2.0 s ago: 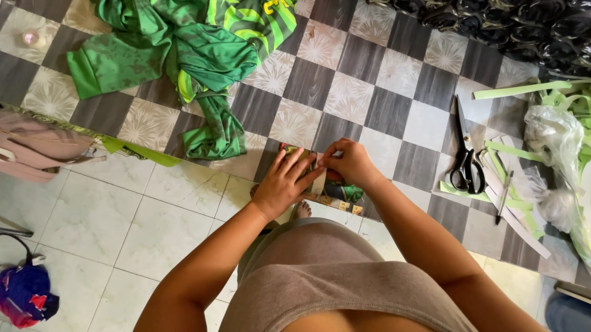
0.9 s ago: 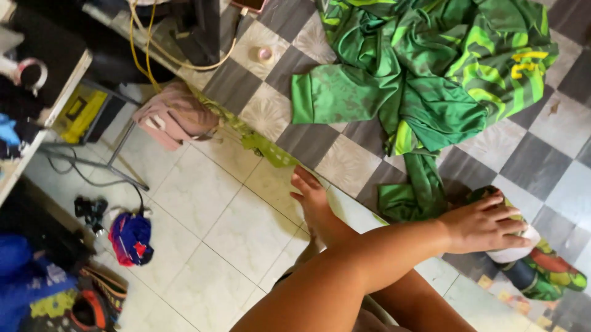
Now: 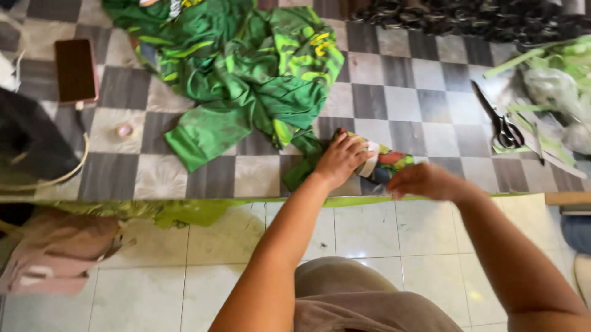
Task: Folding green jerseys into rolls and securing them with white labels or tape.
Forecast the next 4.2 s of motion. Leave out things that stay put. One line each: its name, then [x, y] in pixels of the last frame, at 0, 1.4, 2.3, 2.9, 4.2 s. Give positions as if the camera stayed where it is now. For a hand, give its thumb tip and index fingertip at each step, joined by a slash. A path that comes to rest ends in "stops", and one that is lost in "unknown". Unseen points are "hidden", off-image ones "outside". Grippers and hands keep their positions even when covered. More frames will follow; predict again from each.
rolled jersey with white label band: [373, 161] [369, 165] [382, 109] [346, 23] outside
left hand: [363, 160]/[370, 154] [359, 168]/[381, 145] [403, 103]/[386, 100] [371, 2]/[353, 8] [344, 42]/[338, 41]
right hand: [393, 191]/[383, 185] [383, 144]/[381, 141] [434, 106]/[402, 90] [401, 79]/[404, 64] [412, 98]/[407, 90]

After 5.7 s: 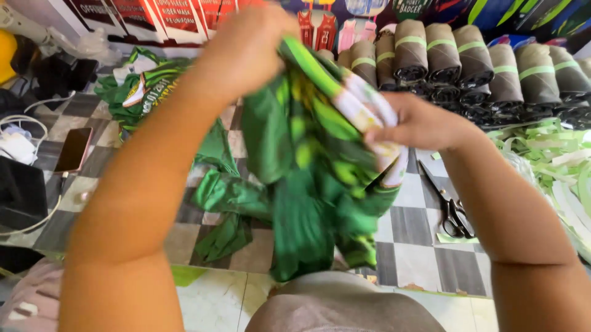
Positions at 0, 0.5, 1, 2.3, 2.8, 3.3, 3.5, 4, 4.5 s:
green hooded DANSAL jersey number 31: [319, 157] [336, 7] [336, 114] [342, 174] [336, 187] [329, 170] [328, 182] [325, 174] [317, 178]
right hand: [373, 133]/[366, 127] outside unknown

